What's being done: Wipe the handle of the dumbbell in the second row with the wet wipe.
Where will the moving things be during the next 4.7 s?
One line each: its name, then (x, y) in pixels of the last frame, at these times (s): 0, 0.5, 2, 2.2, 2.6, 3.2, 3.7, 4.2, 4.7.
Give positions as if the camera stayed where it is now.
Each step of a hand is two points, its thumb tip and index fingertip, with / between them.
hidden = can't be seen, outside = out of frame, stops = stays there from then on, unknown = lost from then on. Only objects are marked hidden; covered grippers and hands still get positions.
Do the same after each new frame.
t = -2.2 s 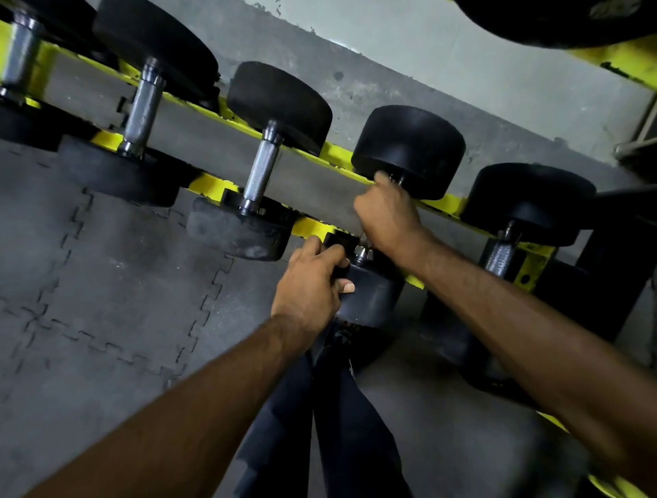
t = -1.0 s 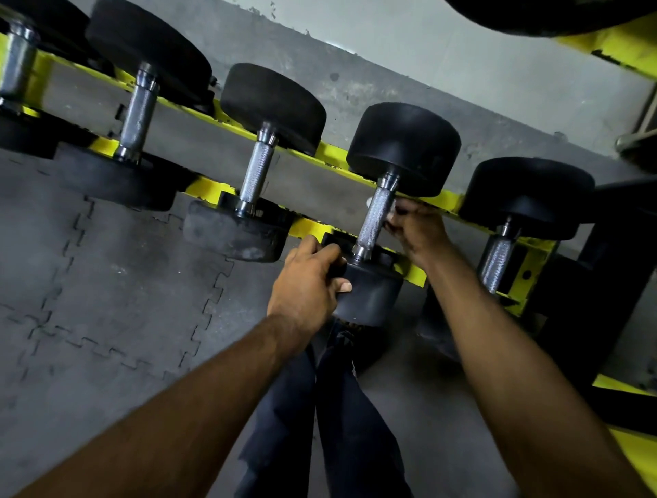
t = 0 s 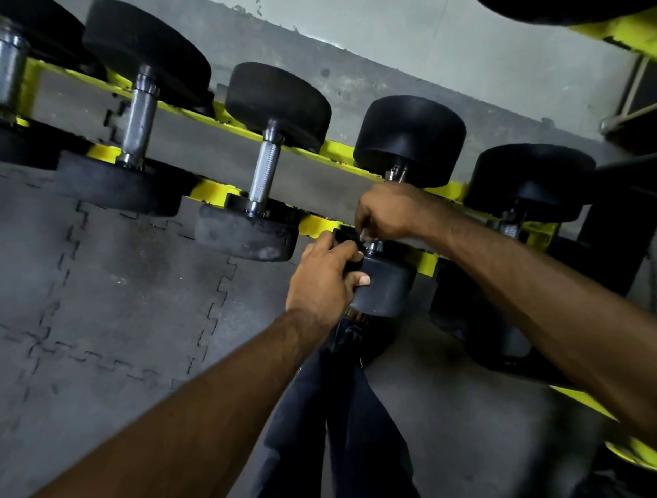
white wet wipe: (363, 236) (389, 236) (539, 293) (540, 287) (495, 283) (494, 281) (512, 258) (487, 281) (497, 274)
left hand: (367, 273)/(356, 261) (366, 272)/(355, 261) (522, 299)/(536, 283) (522, 304)/(525, 286) (513, 317)/(494, 292) (500, 327)/(494, 297) (496, 326)/(495, 304) (500, 324)/(498, 297) (499, 324)/(496, 296)
right hand: (370, 230)/(362, 227) (388, 245)/(379, 239) (541, 300)/(545, 279) (542, 287)/(548, 276) (501, 283)/(493, 279) (505, 279)/(503, 280) (508, 262)/(510, 259) (493, 275)/(493, 274) (498, 242)/(488, 235)

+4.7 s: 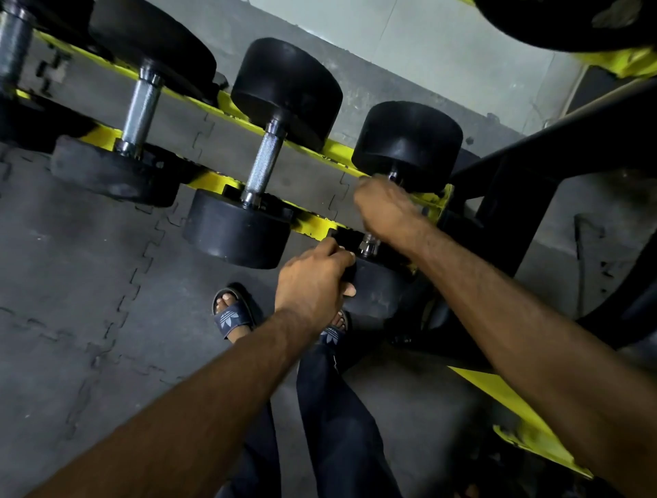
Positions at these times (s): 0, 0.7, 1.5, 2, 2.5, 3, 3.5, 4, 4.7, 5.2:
white wet wipe: (373, 239) (389, 232) (382, 247) (371, 213) (399, 190) (405, 190) hidden hidden (404, 195) (378, 241)
right hand: (371, 205)/(366, 198) (390, 243)/(391, 229) (381, 256)/(388, 247) (376, 221)/(376, 222) (396, 200)/(394, 203) (405, 189)/(405, 186) (381, 198)/(375, 186) (376, 207)/(371, 206) (405, 198)/(404, 189) (378, 241)/(374, 236)

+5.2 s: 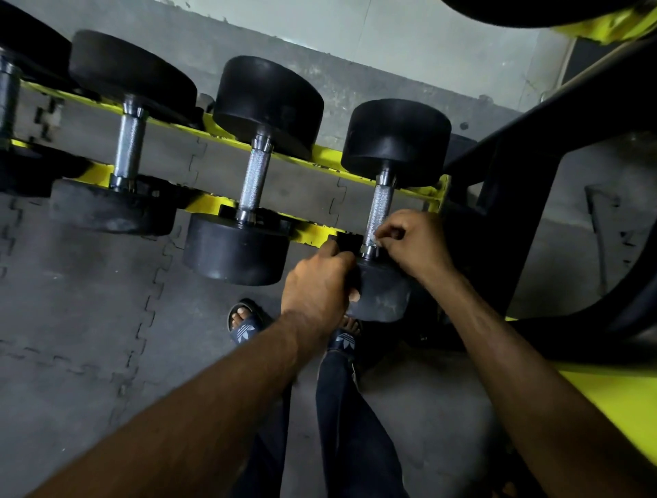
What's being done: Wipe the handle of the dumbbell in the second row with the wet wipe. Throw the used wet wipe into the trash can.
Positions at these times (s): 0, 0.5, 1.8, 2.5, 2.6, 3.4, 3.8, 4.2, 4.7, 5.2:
white wet wipe: (378, 242) hidden (373, 173) (391, 220) (388, 233) (360, 351) hidden hidden hidden hidden
left hand: (347, 285)/(349, 268) (345, 285)/(353, 261) (347, 279)/(351, 266) (348, 281)/(351, 264) (347, 284)/(352, 265) (337, 387)/(324, 338) unknown
right hand: (379, 243)/(374, 238) (355, 227)/(353, 224) (380, 205)/(373, 198) (386, 226)/(387, 214) (385, 241)/(386, 225) (376, 349)/(388, 331) unknown

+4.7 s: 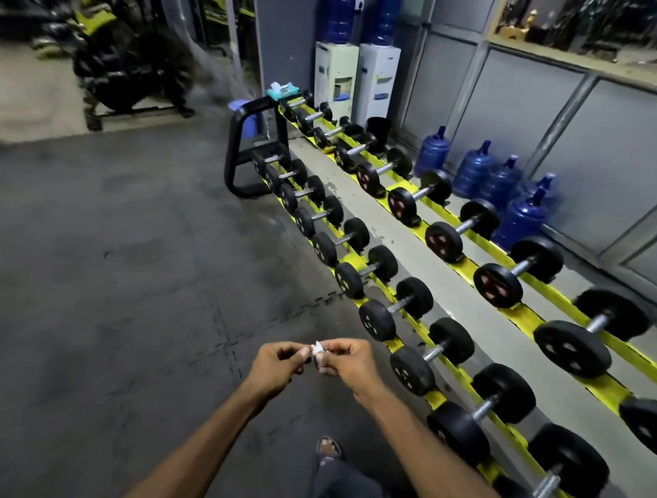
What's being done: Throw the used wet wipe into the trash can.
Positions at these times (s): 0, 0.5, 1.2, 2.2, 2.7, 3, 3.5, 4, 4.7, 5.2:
white wet wipe: (317, 351) (286, 251) (213, 164) (158, 96) (159, 76) (163, 62) (175, 51) (196, 48) (214, 41) (217, 41)
left hand: (306, 350)/(313, 352) (253, 257)/(257, 257) (187, 170)/(189, 171) (136, 101)/(137, 98) (140, 77)/(140, 76) (146, 61)/(147, 62) (162, 49)/(163, 50) (185, 43)/(185, 43) (210, 42)/(210, 42) (214, 42)/(214, 42)
right hand: (318, 359)/(317, 351) (286, 255)/(286, 252) (213, 165)/(214, 163) (158, 96)/(160, 96) (159, 76)/(160, 77) (163, 63)/(164, 62) (175, 50)/(176, 50) (196, 47)/(197, 48) (214, 41)/(215, 40) (217, 41)/(218, 41)

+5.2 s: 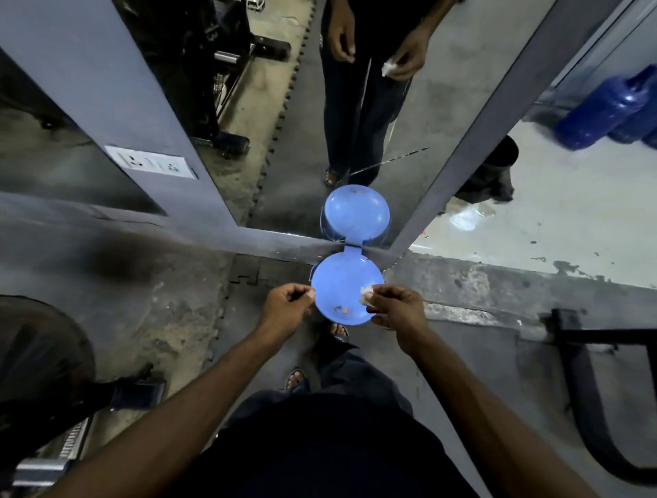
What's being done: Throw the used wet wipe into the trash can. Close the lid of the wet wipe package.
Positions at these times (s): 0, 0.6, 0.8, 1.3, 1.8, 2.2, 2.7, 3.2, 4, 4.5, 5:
blue trash can lid: (347, 289) (347, 289) (347, 289) (347, 289) (347, 289) (347, 289) (347, 289) (354, 271) (347, 285) stops
left hand: (310, 293)/(313, 294) (313, 294)/(316, 295) (311, 289)/(315, 290) (308, 279)/(311, 278) (302, 286)/(305, 285) (296, 297)/(300, 296) (299, 307)/(302, 307) (319, 304)/(323, 305) (349, 302)/(352, 300) (368, 354)/(375, 360) (560, 478)/(566, 479)
right hand: (367, 295)/(370, 293) (370, 305)/(371, 304) (371, 303)/(369, 302) (369, 280)/(366, 280) (364, 283)/(363, 284) (362, 292)/(361, 290) (365, 304)/(365, 301) (357, 304)/(362, 282) (383, 307)/(382, 301) (428, 392)/(428, 388) outside

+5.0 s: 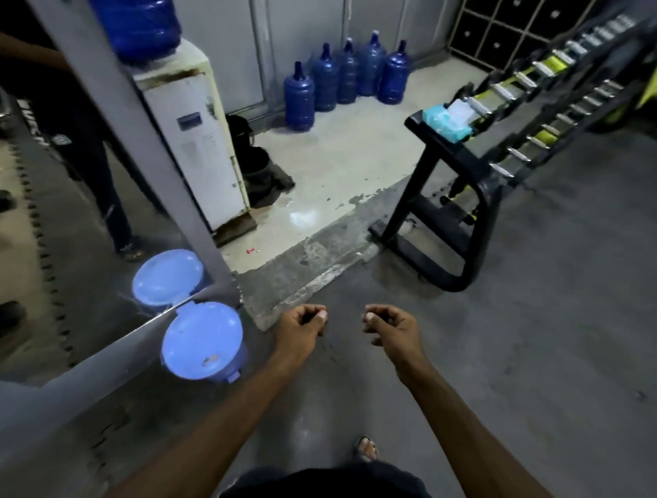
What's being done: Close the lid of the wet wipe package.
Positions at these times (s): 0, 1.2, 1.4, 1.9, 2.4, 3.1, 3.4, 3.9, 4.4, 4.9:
white flip lid of wet wipe package: (462, 112) (462, 112) (462, 112) (469, 94) (481, 74) (481, 74) (481, 74) (481, 74) (481, 74) (466, 88)
left hand: (321, 317)/(325, 314) (452, 131)/(456, 130) (451, 122)/(453, 120) (452, 136)/(444, 124) (453, 133)/(442, 124) stops
right hand: (368, 317)/(366, 312) (481, 130)/(480, 126) (475, 121)/(474, 118) (467, 110)/(467, 106) (457, 121)/(461, 109) (454, 127)/(448, 119) (455, 120)/(448, 114) (454, 113)/(455, 110) (471, 106)/(472, 101) (454, 123)/(449, 120)

